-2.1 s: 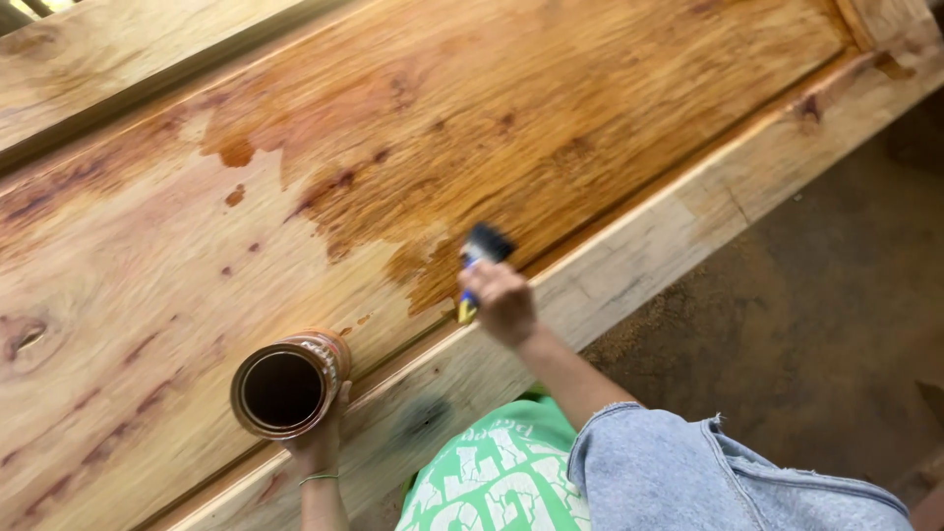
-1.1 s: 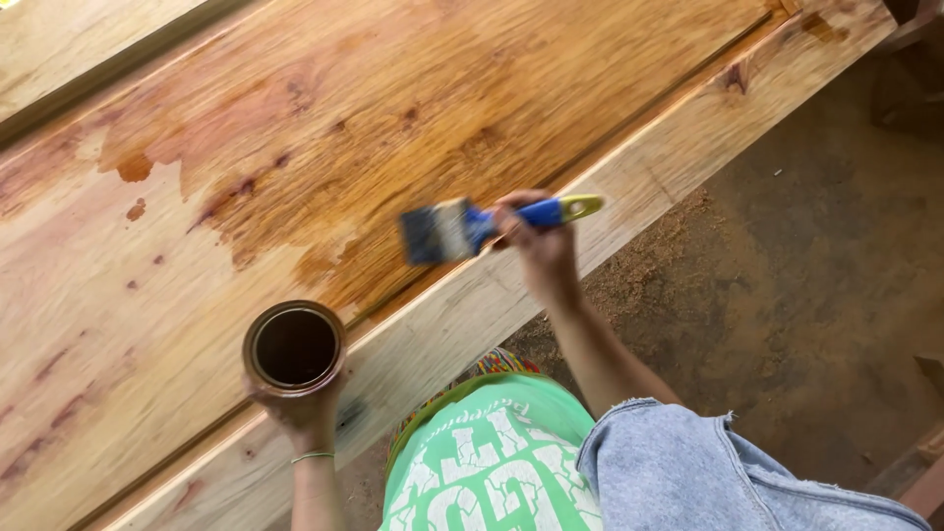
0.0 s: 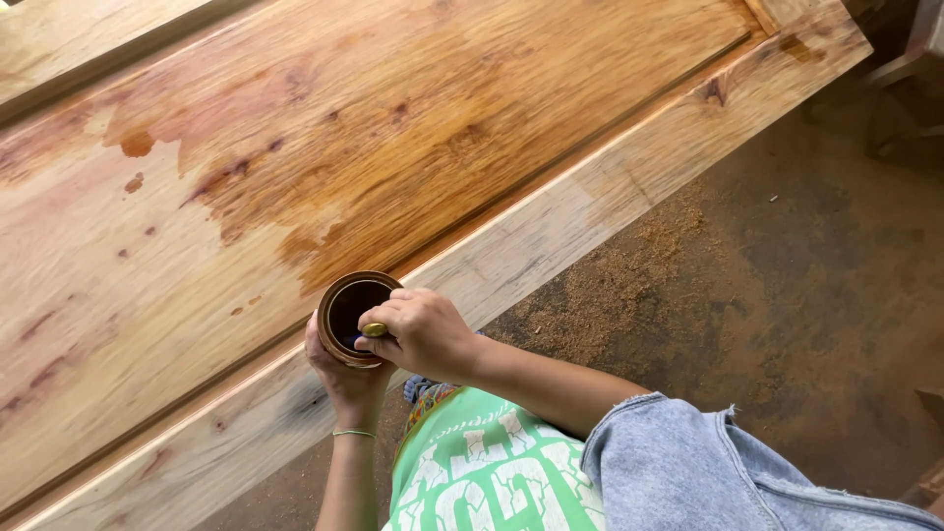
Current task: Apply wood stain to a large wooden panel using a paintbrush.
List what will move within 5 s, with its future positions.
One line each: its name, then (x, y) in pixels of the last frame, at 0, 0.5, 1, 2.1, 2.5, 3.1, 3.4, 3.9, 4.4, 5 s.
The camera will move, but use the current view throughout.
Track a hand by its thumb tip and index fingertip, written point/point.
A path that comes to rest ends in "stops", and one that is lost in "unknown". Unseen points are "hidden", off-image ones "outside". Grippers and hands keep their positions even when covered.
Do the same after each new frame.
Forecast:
open can of wood stain: (358, 317) (333, 323) (334, 332) (348, 338) (354, 335) (326, 351) (303, 368) (303, 367) (306, 370) (306, 378)
blue and yellow paintbrush: (367, 333) (336, 345) (332, 340) (433, 311) (471, 293) (538, 234) (625, 165) (436, 254) (609, 103) (472, 199)
left hand: (402, 331)/(317, 309) (365, 351)/(285, 320) (353, 367)/(282, 325) (360, 373)/(298, 326) (377, 368)/(306, 326) (368, 374)/(284, 352) (365, 371)/(263, 370) (359, 373)/(278, 367) (361, 370)/(288, 362) (361, 373)/(284, 376)
right hand: (357, 340)/(362, 325) (329, 346)/(333, 335) (344, 345)/(351, 334) (455, 302)/(476, 296) (500, 278)/(518, 281) (553, 215)/(570, 213) (632, 147)/(648, 145) (435, 253)/(440, 246) (603, 80)/(608, 68) (473, 195)/(478, 197)

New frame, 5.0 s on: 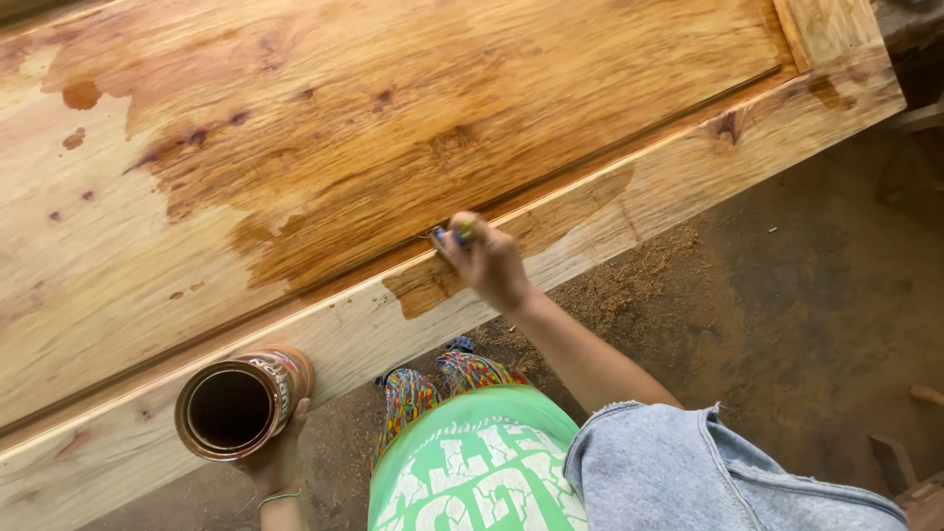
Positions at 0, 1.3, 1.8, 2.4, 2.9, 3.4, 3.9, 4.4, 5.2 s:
open can of wood stain: (242, 404) (230, 405) (233, 406) (225, 401) (221, 395) (230, 397) (210, 406) (176, 434) (142, 460)
blue and yellow paintbrush: (448, 239) (582, 266) (429, 349) (685, 221) (508, 271) (740, 157) (436, 306) (512, 267) (411, 354)
left hand: (305, 404)/(217, 399) (295, 408)/(206, 402) (299, 407)/(208, 399) (289, 405)/(200, 396) (275, 402)/(206, 387) (293, 398)/(208, 391) (276, 406)/(181, 396) (240, 442)/(151, 421) (213, 468)/(97, 457)
right hand: (451, 235)/(456, 238) (594, 266)/(598, 268) (429, 371)/(434, 376) (695, 219)/(695, 221) (507, 275)/(512, 276) (747, 147)/(747, 149) (429, 314)/(432, 317) (520, 259)/(521, 260) (422, 346)/(427, 345)

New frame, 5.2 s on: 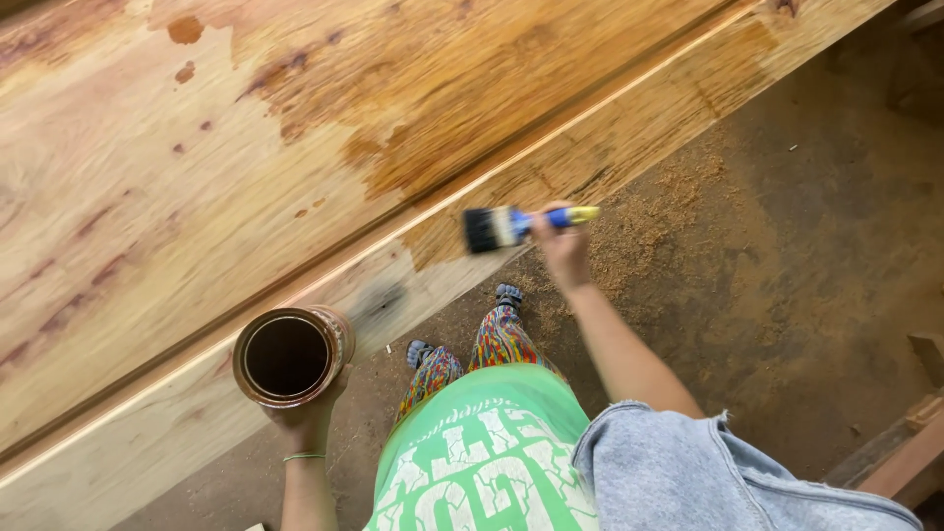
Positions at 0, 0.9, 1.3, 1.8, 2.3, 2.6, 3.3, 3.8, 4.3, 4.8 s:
open can of wood stain: (292, 355) (266, 376) (275, 383) (273, 382) (272, 387) (221, 399) (154, 379) (156, 362) (158, 361) (163, 352)
blue and yellow paintbrush: (522, 224) (514, 265) (574, 240) (468, 292) (523, 208) (330, 350) (268, 296) (103, 401) (33, 415) (33, 411)
left hand: (351, 362)/(256, 351) (330, 386)/(240, 373) (334, 383)/(248, 371) (341, 378)/(249, 372) (332, 384)/(239, 386) (285, 401)/(182, 404) (199, 408)/(98, 373) (199, 394)/(88, 357) (193, 392)/(88, 354) (200, 385)/(96, 345)
right hand: (532, 214)/(536, 213) (520, 263)/(524, 259) (559, 246)/(559, 251) (475, 296)/(475, 288) (514, 225)/(519, 223) (339, 370)/(333, 362) (264, 284)/(283, 277) (96, 401)/(87, 396) (37, 415)/(24, 414) (24, 408)/(14, 399)

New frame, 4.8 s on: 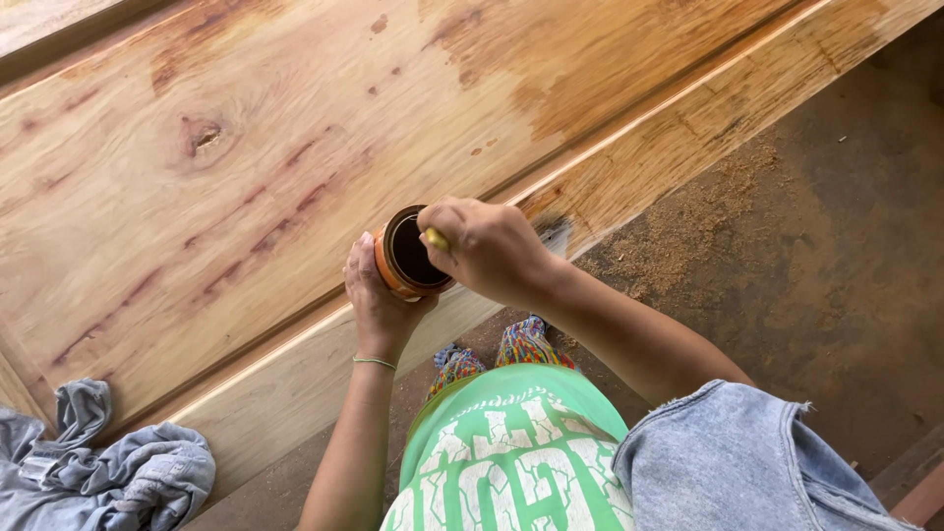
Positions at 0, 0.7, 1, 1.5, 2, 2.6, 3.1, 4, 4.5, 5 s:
open can of wood stain: (415, 252) (389, 249) (376, 254) (359, 272) (360, 272) (364, 294) (321, 333) (273, 375) (283, 395) (297, 396)
blue and yellow paintbrush: (434, 237) (534, 196) (521, 198) (612, 121) (542, 162) (630, 86) (470, 252) (463, 329) (596, 227) (545, 256)
left hand: (435, 289)/(372, 239) (430, 280)/(348, 245) (420, 278)/(333, 255) (416, 277)/(317, 275) (411, 273)/(324, 270) (412, 287)/(330, 302) (376, 332)/(287, 335) (328, 389)/(241, 375) (338, 404)/(247, 398) (306, 426)/(269, 389)
right hand: (422, 237)/(427, 223) (557, 172)/(570, 173) (526, 178)/(536, 174) (600, 137)/(607, 129) (546, 149)/(549, 144) (621, 86)/(612, 99) (476, 258)/(478, 245) (466, 337)/(466, 332) (582, 229)/(585, 240) (553, 244)/(555, 248)

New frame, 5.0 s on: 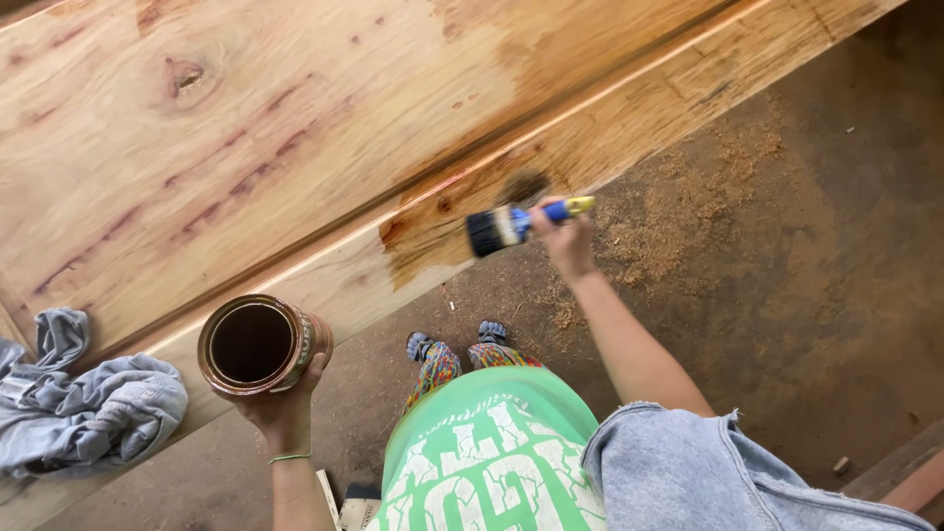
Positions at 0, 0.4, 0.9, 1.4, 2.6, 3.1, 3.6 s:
open can of wood stain: (263, 345) (267, 348) (327, 322) (364, 307) (335, 298) (314, 311) (328, 303)
blue and yellow paintbrush: (524, 223) (583, 184) (435, 278) (378, 311) (513, 228) (696, 128) (522, 208)
left hand: (268, 373)/(237, 336) (338, 347)/(229, 348) (369, 343)/(286, 316) (401, 330)/(324, 300) (386, 310)/(285, 298) (371, 321)/(279, 314) (384, 313)/(298, 293)
right hand: (533, 211)/(535, 216) (563, 191)/(570, 199) (439, 284)/(439, 277) (377, 318)/(375, 308) (524, 207)/(532, 206) (686, 123)/(678, 136) (530, 218)/(532, 211)

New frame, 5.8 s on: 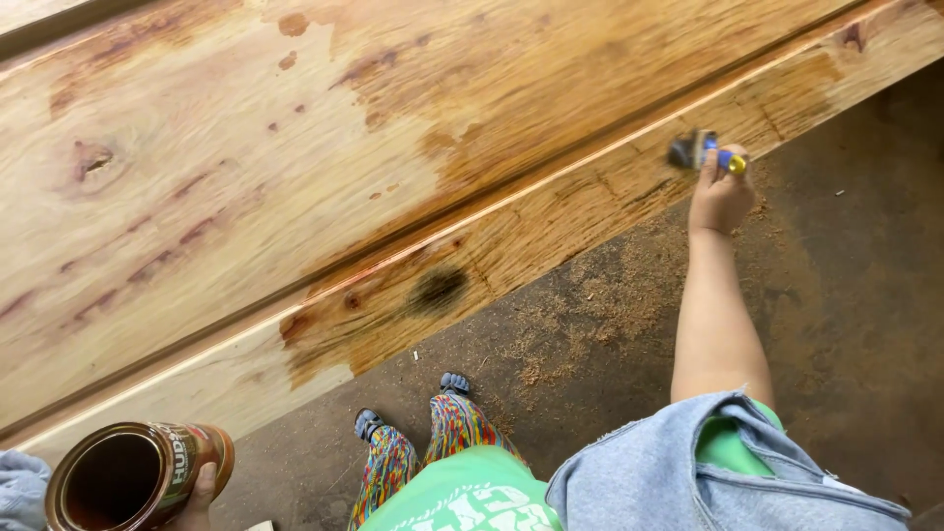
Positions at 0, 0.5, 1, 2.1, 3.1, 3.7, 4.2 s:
open can of wood stain: hidden (98, 472) (32, 405) outside outside stops
blue and yellow paintbrush: (706, 155) (330, 326) (394, 301) (355, 273) (204, 350) (341, 281) (350, 309)
crumpled blue-gray rag: (19, 491) (19, 491) (19, 491) (19, 491) outside outside outside
right hand: (705, 144)/(715, 146) (326, 338)/(326, 333) (394, 292)/(396, 292) (336, 264)/(354, 267) (194, 350)/(196, 342) (333, 270)/(339, 266) (355, 300)/(368, 303)

